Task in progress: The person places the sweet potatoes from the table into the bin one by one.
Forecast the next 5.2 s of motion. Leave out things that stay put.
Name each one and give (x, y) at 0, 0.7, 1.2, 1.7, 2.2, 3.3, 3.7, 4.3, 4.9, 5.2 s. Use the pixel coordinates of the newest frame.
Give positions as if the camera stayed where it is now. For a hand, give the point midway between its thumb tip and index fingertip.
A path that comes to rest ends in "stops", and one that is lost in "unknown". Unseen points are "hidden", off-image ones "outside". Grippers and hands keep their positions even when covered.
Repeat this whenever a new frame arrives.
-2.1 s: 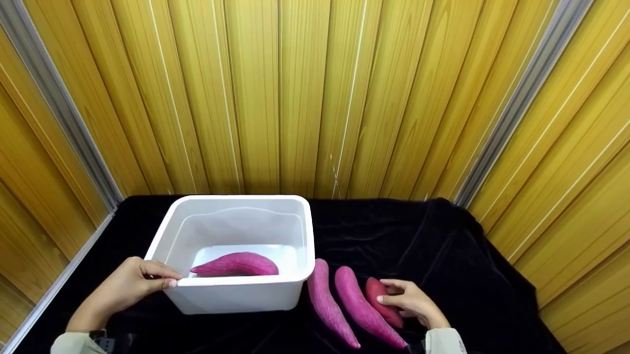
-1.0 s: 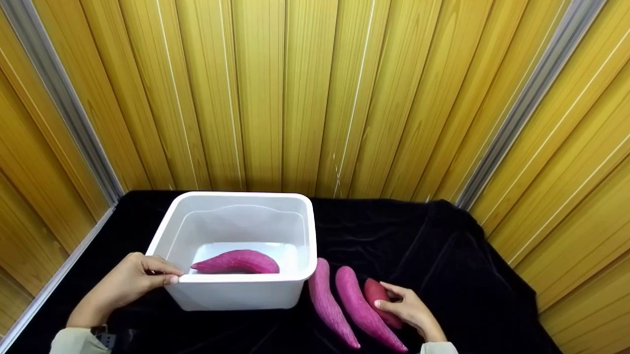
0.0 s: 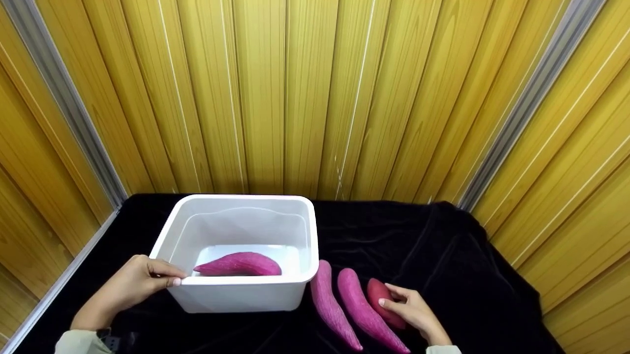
short dark red sweet potato: (384, 303) (383, 295) (380, 285) (374, 276) (368, 268) (353, 248) (346, 243) (335, 229) (318, 221) (312, 218)
right hand: (389, 296) (389, 287) (386, 277) (380, 269) (373, 261) (357, 241) (351, 236) (337, 222) (319, 215) (314, 212)

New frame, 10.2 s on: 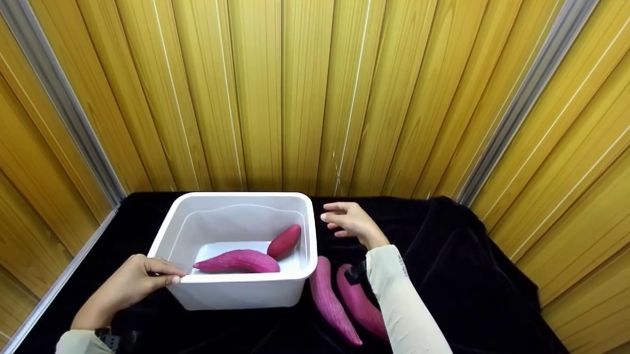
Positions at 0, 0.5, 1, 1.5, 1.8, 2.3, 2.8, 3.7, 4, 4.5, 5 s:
right hand: (328, 216) (344, 232) (353, 248) (362, 266) (365, 276) (366, 292) (365, 298) (363, 298) (363, 298) (364, 297) (366, 293)

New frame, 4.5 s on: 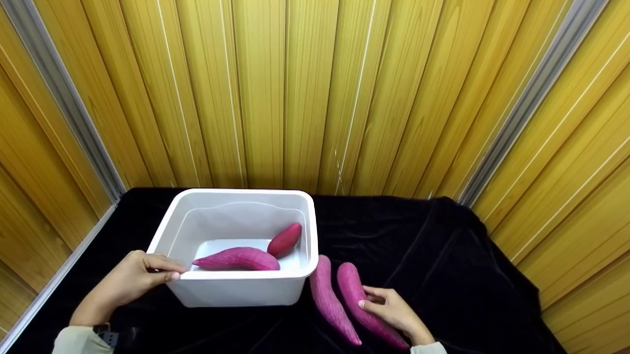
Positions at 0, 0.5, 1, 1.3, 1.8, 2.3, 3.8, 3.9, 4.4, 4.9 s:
long purple sweet potato: (363, 309) (364, 305) (363, 300) (363, 296) (361, 290) (358, 282) (350, 263) (350, 261) (346, 252) (341, 245)
right hand: (365, 297) (367, 293) (367, 289) (368, 285) (366, 278) (362, 272) (353, 253) (353, 251) (351, 243) (344, 236)

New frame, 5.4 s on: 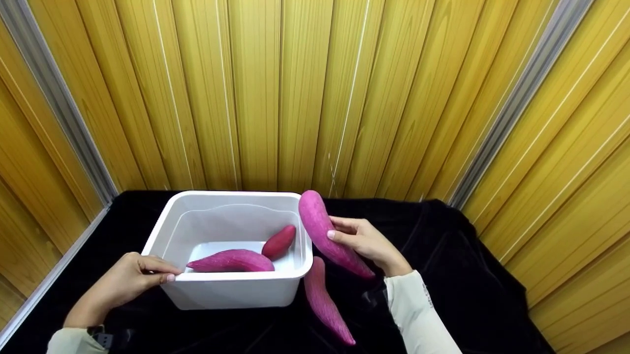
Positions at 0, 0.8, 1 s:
long purple sweet potato: (328, 239) (309, 228) hidden
right hand: (331, 229) (312, 218) unknown

